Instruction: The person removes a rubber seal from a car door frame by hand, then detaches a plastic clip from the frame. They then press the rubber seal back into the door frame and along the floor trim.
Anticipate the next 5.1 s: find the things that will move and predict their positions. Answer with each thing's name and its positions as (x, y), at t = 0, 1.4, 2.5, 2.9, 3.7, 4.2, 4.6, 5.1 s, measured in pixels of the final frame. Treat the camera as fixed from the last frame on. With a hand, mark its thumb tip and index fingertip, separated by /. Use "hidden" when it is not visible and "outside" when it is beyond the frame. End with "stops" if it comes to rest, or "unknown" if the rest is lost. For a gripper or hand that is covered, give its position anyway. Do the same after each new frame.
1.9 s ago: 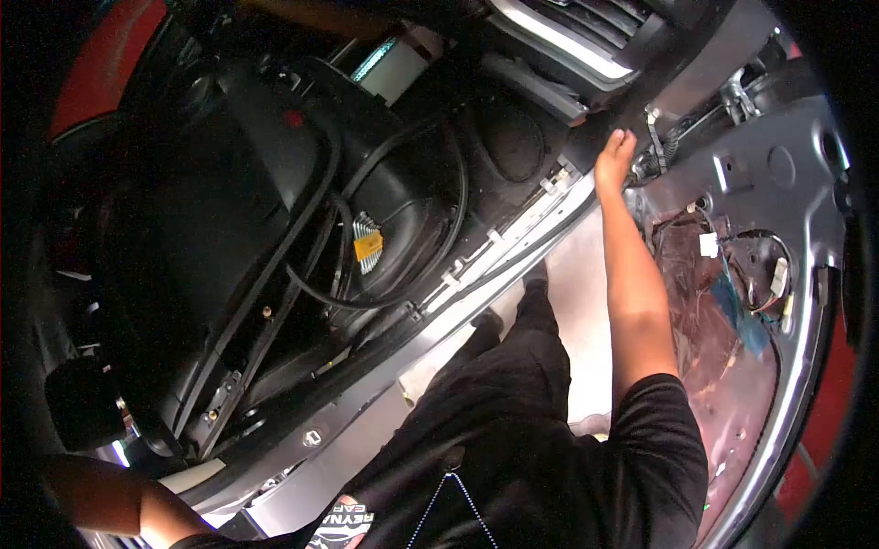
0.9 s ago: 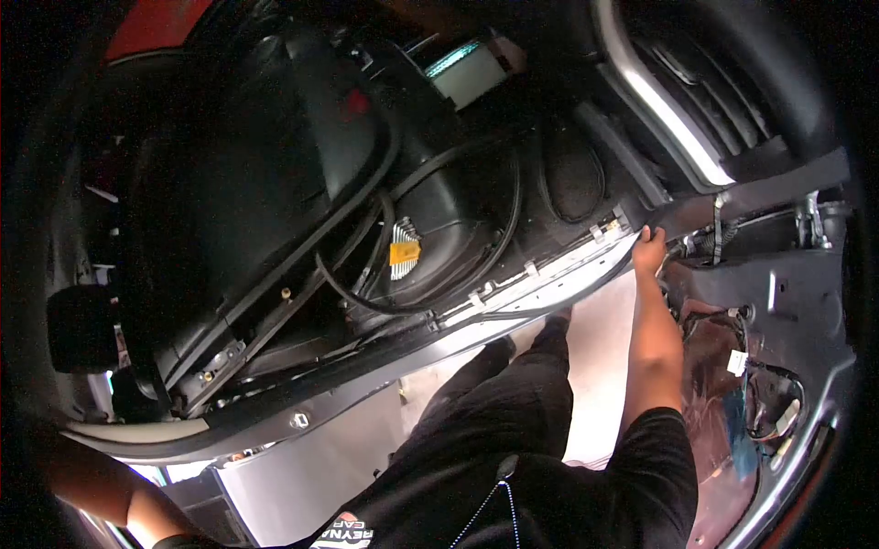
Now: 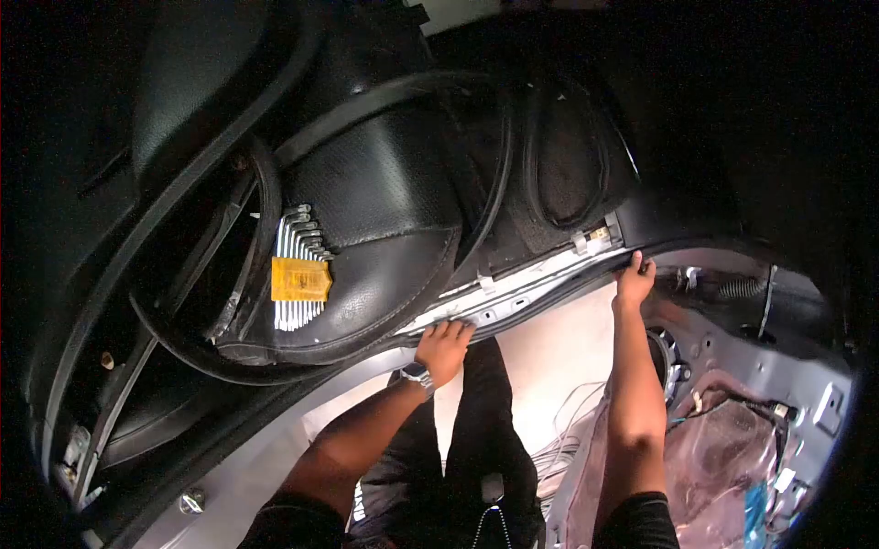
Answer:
black rubber door seal: (529, 313) (526, 286) (458, 324) (462, 322) (467, 321) (435, 333) stops
left hand: (465, 349)/(473, 325) (445, 329)/(446, 321) (380, 349)/(374, 334) (374, 353)/(374, 343) (369, 354)/(370, 343) (326, 397)/(324, 381) (327, 377)/(326, 371) (335, 363)/(334, 356)
right hand: (636, 251)/(639, 256) (625, 243)/(638, 249) (428, 352)/(423, 328) (441, 340)/(433, 328) (451, 322)/(433, 311) (420, 348)/(417, 332) (376, 353)/(370, 337) (370, 361)/(366, 349)

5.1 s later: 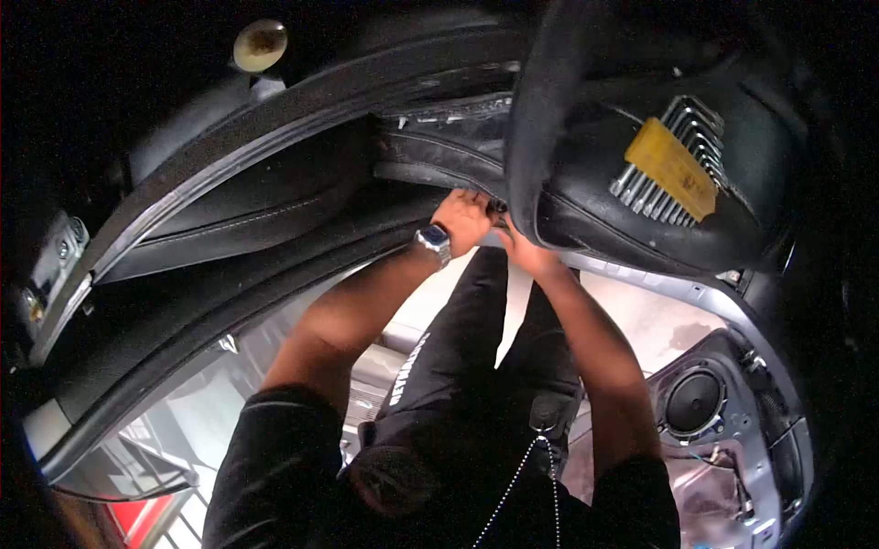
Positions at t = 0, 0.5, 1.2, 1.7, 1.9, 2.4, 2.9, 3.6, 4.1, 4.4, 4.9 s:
black rubber door seal: (591, 254) (622, 268) (607, 265) (652, 275) (607, 260) (595, 256) (631, 265) (710, 282) (635, 256) (654, 264) (634, 258)
left hand: (488, 220)/(488, 211) (499, 215)/(501, 190) (464, 214)/(471, 195) (471, 219)/(475, 197) (480, 215)/(491, 196) (529, 241)/(543, 225) (533, 244)/(534, 225) (535, 245)/(537, 229) (583, 252)/(594, 240) (601, 262)/(613, 247) (728, 307)/(744, 297)
right hand: (503, 232)/(506, 218) (506, 214)/(510, 196) (505, 215)/(515, 194) (509, 213)/(504, 199) (501, 215)/(499, 200) (648, 277)/(645, 254) (663, 281)/(654, 256) (670, 281)/(661, 254) (675, 281)/(661, 250) (697, 295)/(716, 287) (760, 331)/(758, 343)

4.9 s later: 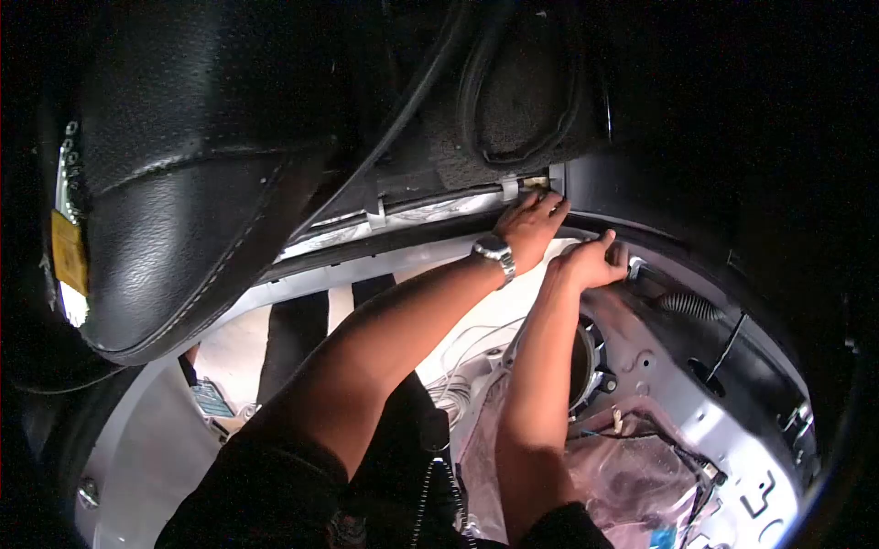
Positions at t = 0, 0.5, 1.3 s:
left hand: (546, 229)/(564, 203) (546, 224)/(554, 212) (541, 227)/(538, 216)
right hand: (614, 230)/(621, 245) (613, 228)/(618, 231) (597, 219)/(591, 228)

